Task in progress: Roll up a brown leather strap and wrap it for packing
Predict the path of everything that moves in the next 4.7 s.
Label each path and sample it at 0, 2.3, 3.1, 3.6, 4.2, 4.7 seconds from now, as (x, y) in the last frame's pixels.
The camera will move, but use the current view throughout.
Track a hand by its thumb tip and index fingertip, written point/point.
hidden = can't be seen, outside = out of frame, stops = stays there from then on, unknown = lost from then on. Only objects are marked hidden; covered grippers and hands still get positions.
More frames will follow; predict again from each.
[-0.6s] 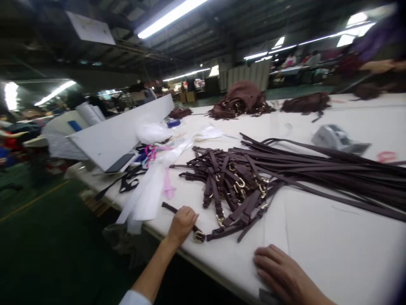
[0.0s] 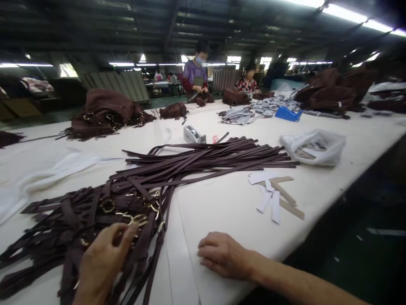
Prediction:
short brown strap with gold buckle: (124, 230) (234, 178) (234, 178) (234, 178) (225, 187) (205, 180)
long brown leather strap: hidden (208, 202) (232, 180) (246, 168) (284, 125) (233, 158)
left hand: (143, 226)/(137, 226) (175, 244)/(174, 221) (205, 216)/(204, 233) (165, 227)/(156, 245) (244, 177)/(239, 175) (212, 176)/(210, 174)
right hand: (205, 260)/(203, 257) (254, 186)/(249, 186) (270, 143)/(269, 146) unknown

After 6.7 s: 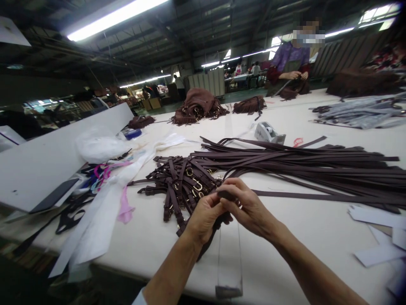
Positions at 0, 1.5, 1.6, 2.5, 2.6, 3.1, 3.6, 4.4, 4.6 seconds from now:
short brown strap with gold buckle: (214, 227) (228, 247) (228, 247) (221, 236) (220, 237) (230, 218) (222, 224) (224, 175) (227, 186)
long brown leather strap: (285, 195) (319, 199) (320, 199) (304, 204) (302, 204) (285, 208) (282, 196) (293, 204) (308, 208)
left hand: (233, 202)/(230, 204) (259, 208)/(252, 212) (259, 208)/(254, 212) (252, 215)/(248, 217) (252, 215)/(247, 217) (249, 206)/(250, 210) (245, 223)/(246, 222) (254, 204)/(244, 192) (248, 201)/(240, 190)
right hand: (228, 200)/(221, 190) (291, 193)/(263, 192) (289, 193)/(263, 193) (274, 200)/(266, 209) (274, 200)/(265, 209) (261, 214)/(252, 214) (274, 195)/(263, 200) (255, 221)/(242, 209) (268, 206)/(260, 207)

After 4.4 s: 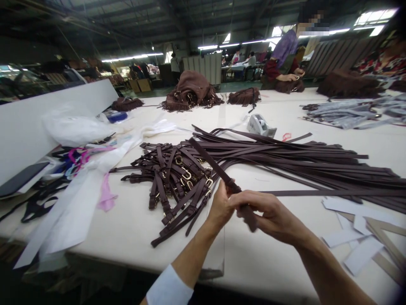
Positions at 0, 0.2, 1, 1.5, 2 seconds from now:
short brown strap with gold buckle: (214, 164) (216, 175) (217, 178) (212, 181) (209, 183)
long brown leather strap: (279, 194) (293, 198) (302, 200) (297, 201) (300, 201)
left hand: (242, 194)/(233, 182) (237, 191)/(229, 181) (252, 208)/(243, 197) (257, 214)/(247, 205) (251, 210)/(245, 206)
right hand: (242, 210)/(230, 199) (256, 196)/(248, 197) (262, 207)/(272, 223) (251, 203)/(255, 218) (240, 200)/(240, 200)

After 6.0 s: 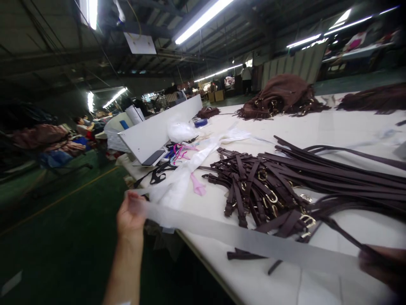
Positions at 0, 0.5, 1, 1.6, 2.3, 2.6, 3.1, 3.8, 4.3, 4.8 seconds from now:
short brown strap with gold buckle: (290, 210) (297, 225) (339, 225) (336, 225) (343, 248) (338, 248) (351, 275) (357, 263) (354, 264) (336, 270)
long brown leather strap: (328, 251) (331, 237) outside outside outside outside outside hidden hidden hidden
translucent white packing sleeve: (247, 240) (174, 258) (308, 263) (334, 278) (286, 265) (288, 270) (293, 278) (306, 278) (312, 280) outside
left hand: (132, 195)/(140, 191) (257, 242)/(253, 232) (313, 254)/(302, 244) (341, 253)/(327, 248) (300, 252)/(283, 246) (302, 262)/(283, 251) (296, 252)/(296, 256) (297, 247)/(296, 253) (311, 262)/(309, 254) (298, 239)/(301, 243)

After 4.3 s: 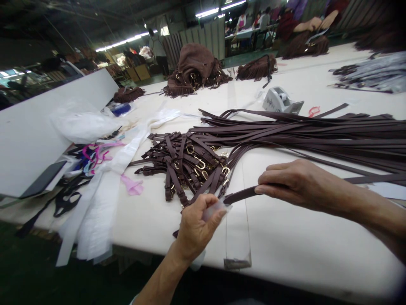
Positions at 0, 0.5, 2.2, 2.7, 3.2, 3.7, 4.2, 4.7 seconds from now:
short brown strap with gold buckle: (241, 195) (235, 204) (182, 204) (203, 187) (230, 166) (238, 168) (226, 181) (231, 182)
long brown leather strap: (357, 180) (343, 187) (198, 198) (232, 196) (285, 194) (299, 232) (329, 206) (344, 199)
translucent white packing sleeve: (206, 233) (204, 289) hidden hidden outside outside hidden hidden
translucent white packing sleeve: hidden hidden (86, 219) (156, 201) (176, 229) (206, 220) (210, 228) (210, 229)
left hand: (220, 209)/(220, 204) (214, 196)/(217, 197) (102, 222)/(109, 229) (196, 196)/(198, 188) (98, 282)/(100, 280) (213, 194)/(211, 203) (215, 190)/(221, 191) (215, 203)/(216, 206)
right hand: (258, 192)/(265, 194) (250, 194)/(261, 197) (181, 212)/(190, 204) unknown

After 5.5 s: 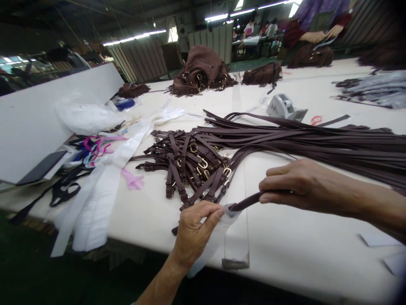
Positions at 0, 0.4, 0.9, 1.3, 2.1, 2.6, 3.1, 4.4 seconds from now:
short brown strap with gold buckle: (249, 202) (248, 215) (246, 216) (240, 221) (242, 229) (241, 232) (242, 226) (237, 227)
long brown leather strap: (317, 193) (378, 188) (369, 187) (322, 181) (329, 182) (321, 174) (324, 184) (322, 199)
translucent white packing sleeve: (214, 237) (231, 231) (238, 225) (232, 228) (239, 230) (239, 232) (235, 231) (233, 230)
left hand: (222, 212)/(226, 213) (234, 215)/(239, 217) (236, 224)/(243, 222) (227, 221)/(231, 222) (252, 237)/(243, 230) (259, 239)/(249, 235) (252, 237)/(242, 236) (246, 234)/(243, 236)
right hand: (263, 200)/(272, 200) (256, 202)/(268, 210) (251, 211)/(261, 216) (242, 206)/(231, 199) (254, 230)/(262, 228) (254, 232)/(253, 236) (252, 223)/(261, 221) (240, 245)/(240, 228)

